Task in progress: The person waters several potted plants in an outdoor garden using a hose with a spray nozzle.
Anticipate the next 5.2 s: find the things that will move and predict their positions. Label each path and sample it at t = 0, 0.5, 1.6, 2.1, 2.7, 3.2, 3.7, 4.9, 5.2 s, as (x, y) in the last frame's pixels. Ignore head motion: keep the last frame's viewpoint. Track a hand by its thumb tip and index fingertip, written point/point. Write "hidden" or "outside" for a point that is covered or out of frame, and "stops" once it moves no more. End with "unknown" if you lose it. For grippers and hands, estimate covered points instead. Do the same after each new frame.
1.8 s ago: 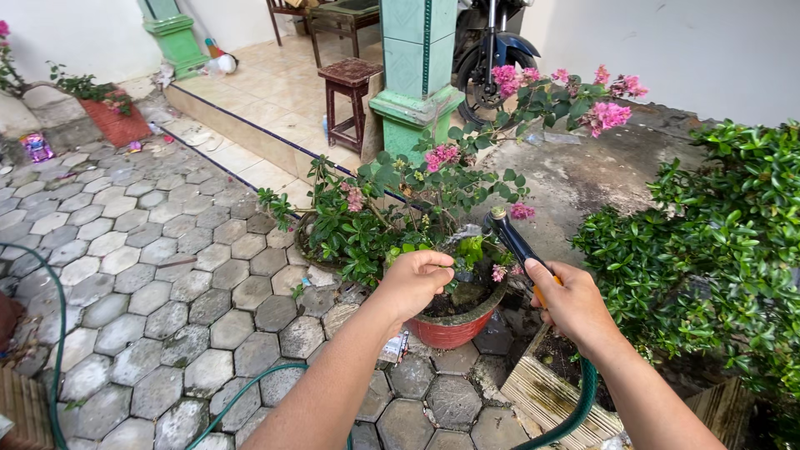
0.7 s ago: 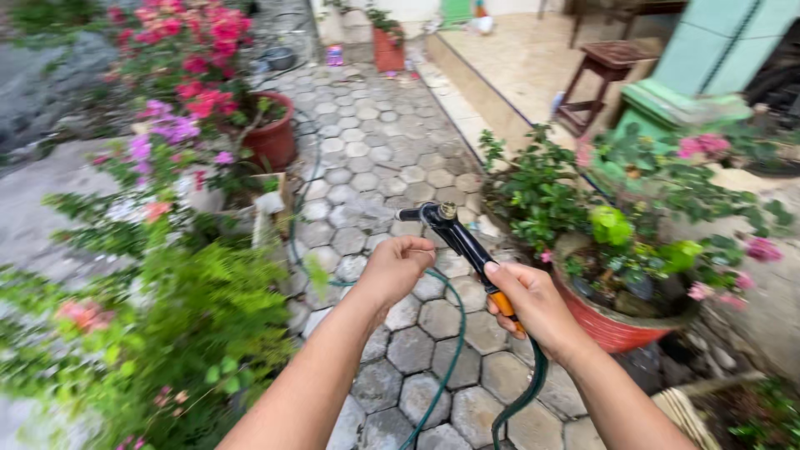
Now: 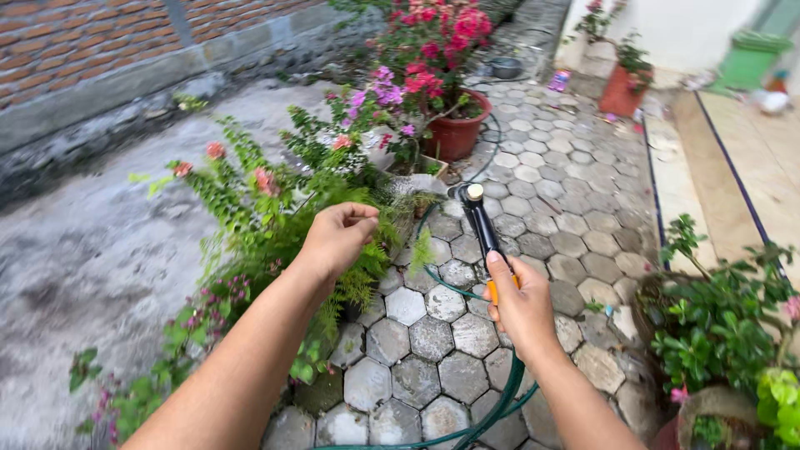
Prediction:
black and orange spray nozzle on green hose: (485, 235) (508, 194) (503, 188) (506, 188) (519, 180) (515, 185) (511, 185) (501, 187) (499, 189)
left hand: (375, 221)/(377, 217) (393, 221)/(392, 216) (322, 258)/(325, 246) (329, 246)/(333, 234) (338, 243)/(340, 231) (337, 243)/(338, 232) (334, 243)/(336, 232) (329, 249)/(330, 235) (328, 250)/(329, 237)
right hand: (493, 258)/(485, 272) (516, 216)/(512, 240) (510, 207)/(504, 236) (515, 210)/(507, 237) (526, 205)/(517, 230) (522, 211)/(513, 233) (519, 212)/(509, 232) (510, 212)/(505, 235) (508, 214)/(502, 236)

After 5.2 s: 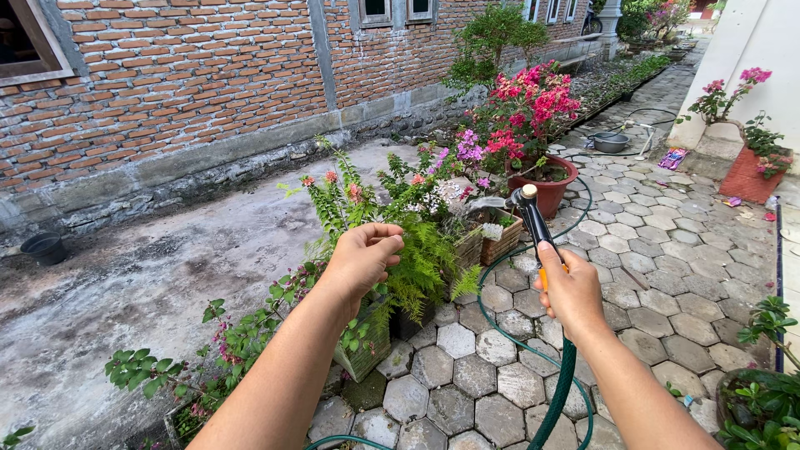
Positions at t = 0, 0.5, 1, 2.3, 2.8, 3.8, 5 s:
black and orange spray nozzle on green hose: (536, 228) (538, 226) (539, 228) (538, 227) (539, 225) (475, 262) (480, 288)
left hand: (399, 242)/(402, 236) (395, 243)/(398, 237) (390, 246)/(393, 239) (397, 249)/(400, 243) (398, 249)/(400, 243) (402, 273)/(401, 264) (355, 306)/(353, 298)
right hand: (541, 247)/(536, 267) (542, 245)/(536, 261) (543, 246)/(538, 268) (540, 246)/(535, 264) (542, 245)/(537, 263) (483, 274)/(487, 298) (487, 306)/(482, 326)

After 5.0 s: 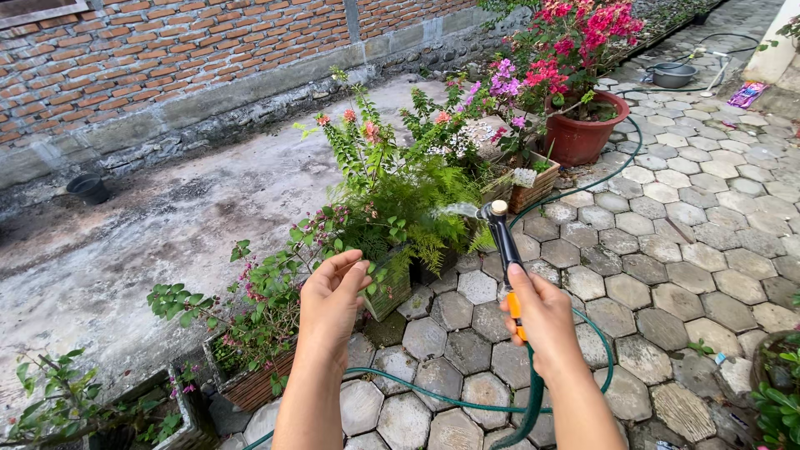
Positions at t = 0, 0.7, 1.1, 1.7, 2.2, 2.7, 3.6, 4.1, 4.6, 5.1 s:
black and orange spray nozzle on green hose: (506, 247) (506, 242) (510, 241) (519, 240) (521, 242) (517, 241) (510, 243) (450, 258) (451, 254) (439, 264)
left hand: (361, 265)/(360, 255) (363, 267)/(363, 256) (367, 270)/(368, 260) (370, 268)/(370, 257) (373, 267)/(373, 255) (372, 266)/(372, 254) (362, 269)/(362, 258) (333, 282)/(333, 271) (324, 285)/(323, 274) (325, 284)/(324, 274)
right hand: (513, 269)/(505, 290) (520, 266)/(509, 287) (521, 264)/(510, 281) (530, 263)/(518, 279) (532, 263)/(521, 280) (529, 263)/(519, 280) (521, 265)/(512, 283) (465, 276)/(462, 298) (464, 273)/(460, 292) (455, 282)/(453, 302)

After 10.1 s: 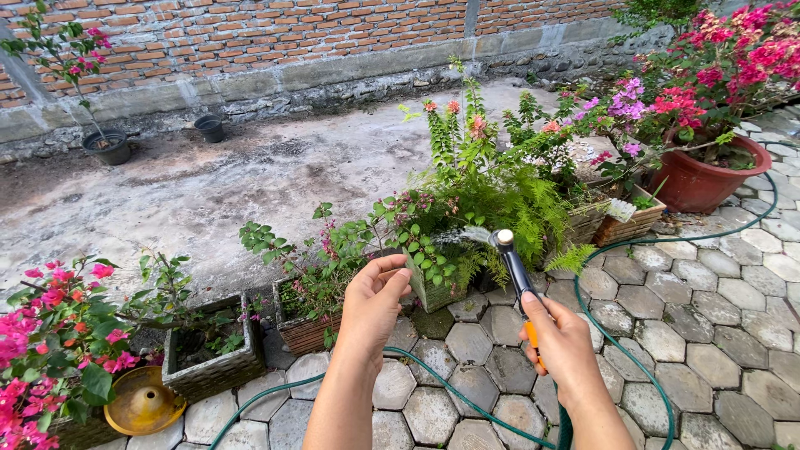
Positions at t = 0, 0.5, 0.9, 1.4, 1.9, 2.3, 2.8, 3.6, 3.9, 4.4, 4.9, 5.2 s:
black and orange spray nozzle on green hose: (518, 275) (513, 271) (472, 272) (367, 291) (399, 277) (368, 284) (361, 288) (381, 280) (365, 284) (369, 286) (377, 283) (376, 285)
left hand: (407, 273)/(407, 262) (395, 272)/(392, 260) (358, 275)/(356, 265) (279, 298)/(278, 287) (275, 303)/(274, 291) (277, 301)/(276, 289) stops
right hand: (527, 296)/(519, 310) (525, 293)/(520, 312) (485, 292)/(480, 310) (383, 302)/(388, 329) (411, 289)/(413, 311) (382, 299)/(382, 315) (375, 301)/(376, 321) (391, 292)/(397, 315) (380, 297)/(382, 317) (381, 299)/(383, 318) (388, 295)/(393, 316) (389, 297)/(395, 321)

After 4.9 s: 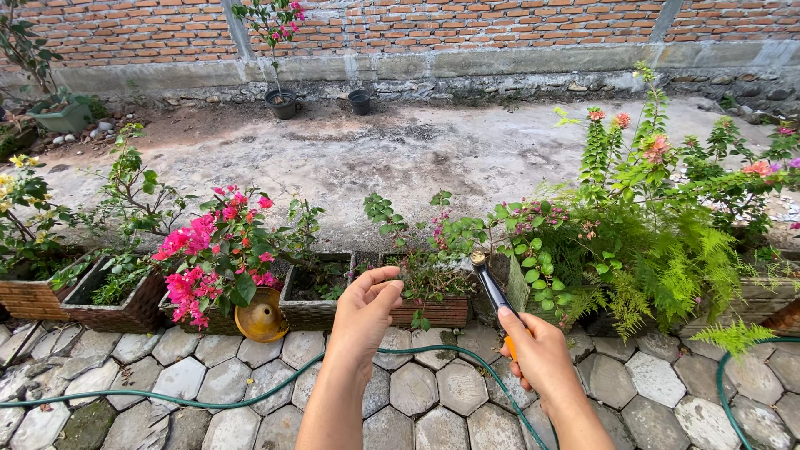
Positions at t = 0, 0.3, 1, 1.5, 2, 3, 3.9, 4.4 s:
black and orange spray nozzle on green hose: (494, 294) (492, 295) (495, 294) (491, 299) (490, 297) (343, 276) (337, 285) (333, 291)
left hand: (400, 284)/(399, 272) (404, 284)/(403, 272) (401, 287)/(400, 274) (383, 293)/(380, 280) (393, 292)/(389, 278) (253, 286)/(260, 273) (217, 307)/(227, 292) (218, 308)/(229, 293)
right hand: (504, 310)/(501, 333) (504, 313)/(502, 338) (506, 313)/(501, 333) (503, 317)/(497, 338) (502, 318)/(495, 333) (358, 294)/(358, 317) (342, 304)/(350, 322) (342, 305)/(353, 333)

